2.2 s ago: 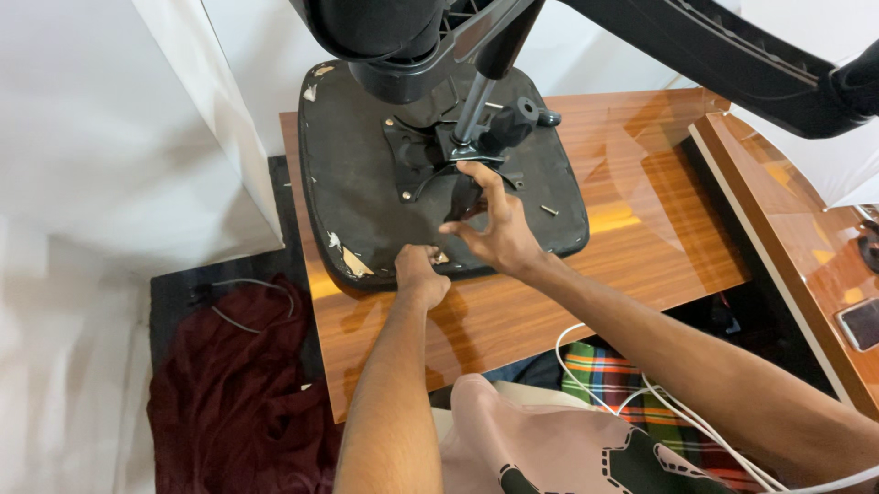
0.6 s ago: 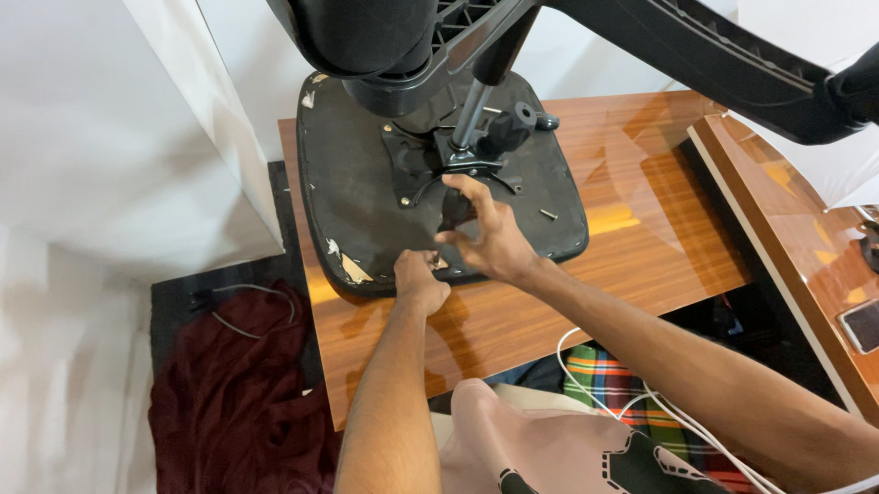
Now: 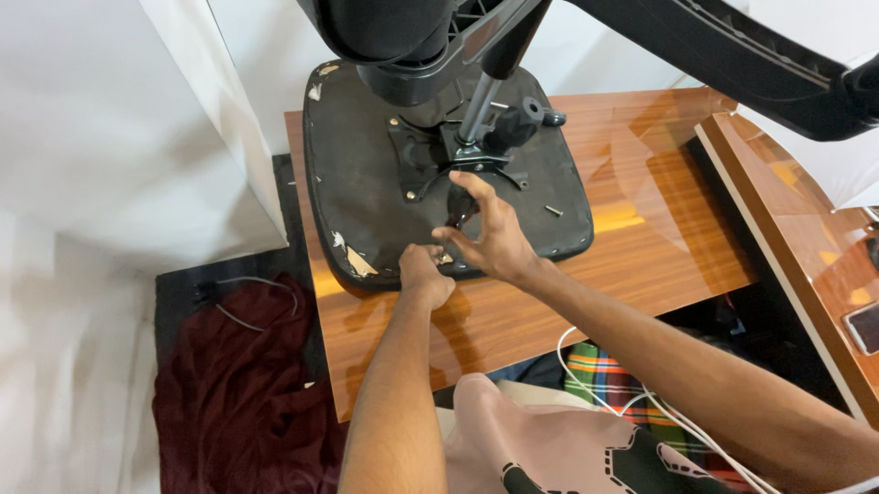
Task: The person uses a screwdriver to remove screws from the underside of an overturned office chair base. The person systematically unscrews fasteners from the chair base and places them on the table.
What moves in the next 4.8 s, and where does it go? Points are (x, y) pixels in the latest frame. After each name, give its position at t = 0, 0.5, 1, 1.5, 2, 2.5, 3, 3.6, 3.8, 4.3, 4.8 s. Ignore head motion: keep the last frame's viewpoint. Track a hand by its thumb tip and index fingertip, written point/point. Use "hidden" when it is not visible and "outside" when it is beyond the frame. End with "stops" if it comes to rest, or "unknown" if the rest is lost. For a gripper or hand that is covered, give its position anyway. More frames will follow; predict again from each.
left hand: (446, 283)/(439, 252) (445, 279)/(440, 255) (444, 283)/(439, 255) (448, 281)/(443, 258) (446, 281)/(441, 256) (445, 278)/(444, 257) (445, 281)/(440, 252) (446, 278)/(440, 257) (451, 267)/(439, 262) (442, 250)/(431, 255) (440, 255)/(431, 263)
right hand: (440, 234)/(457, 175) (442, 230)/(458, 163) (441, 230)/(457, 165) (431, 234)/(445, 169) (450, 231)/(473, 175) (450, 224)/(460, 161) (451, 226)/(473, 159) (451, 232)/(458, 175) (448, 228)/(455, 169) (465, 232)/(459, 170) (446, 241)/(442, 190)

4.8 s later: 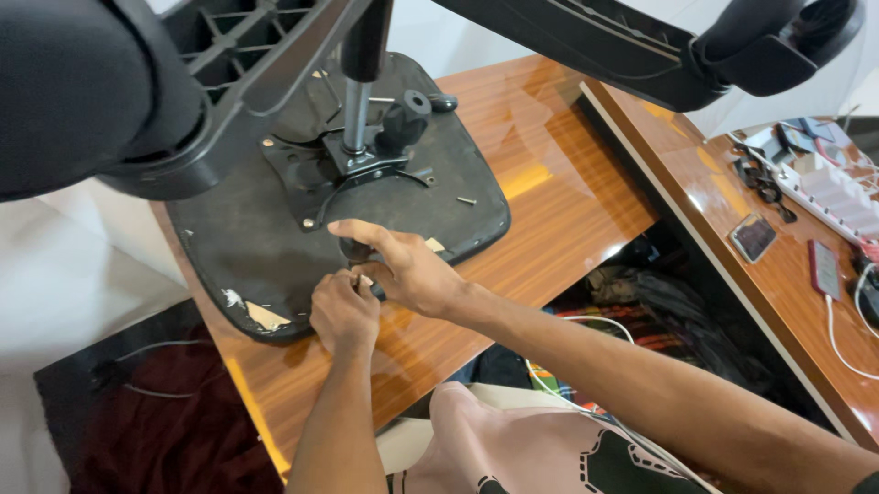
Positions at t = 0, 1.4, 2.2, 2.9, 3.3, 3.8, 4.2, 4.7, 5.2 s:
right hand: (359, 273)/(339, 224) (366, 272)/(344, 223) (349, 279)/(339, 217) (361, 263)/(368, 208) (355, 273)/(360, 206) (351, 273)/(347, 212) (357, 280)/(355, 232) (358, 274)/(355, 208) (353, 274)/(353, 208)

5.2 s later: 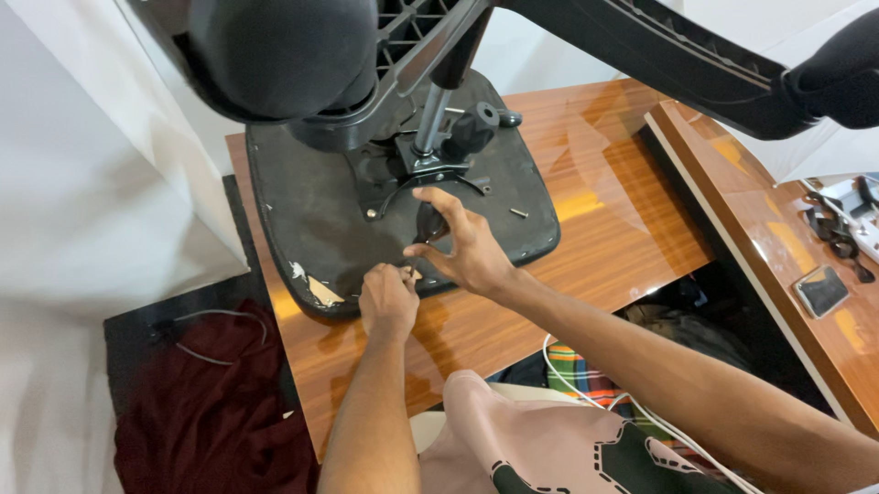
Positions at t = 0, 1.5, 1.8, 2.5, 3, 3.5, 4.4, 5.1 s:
right hand: (408, 255)/(420, 192) (416, 262)/(425, 211) (419, 265)/(420, 220) (424, 259)/(427, 210) (419, 255)/(423, 203) (420, 253)/(403, 204) (395, 255)/(404, 190) (405, 250)/(409, 185)

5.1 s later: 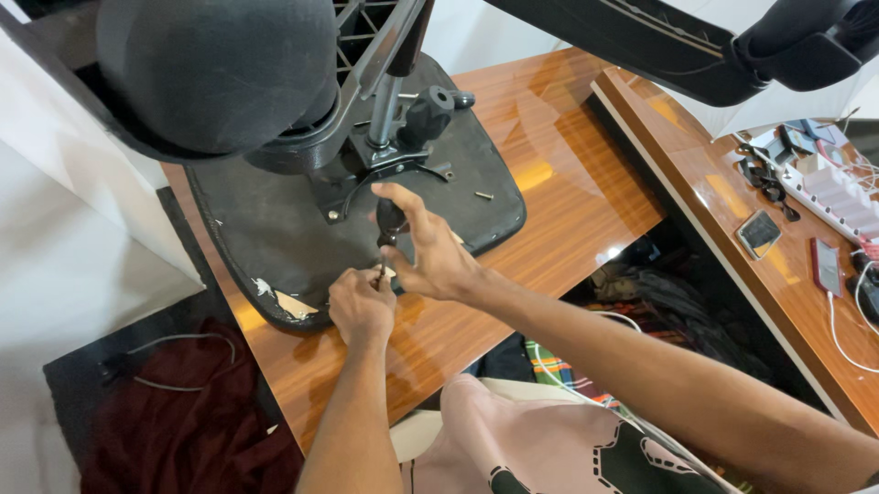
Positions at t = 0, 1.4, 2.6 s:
black-handled screwdriver: (387, 231) (392, 223) (390, 251)
left hand: (386, 277)/(380, 271) (390, 293)/(387, 274) (396, 292)/(383, 279)
right hand: (382, 254)/(380, 186) (389, 245)/(383, 180) (397, 258)/(380, 215)

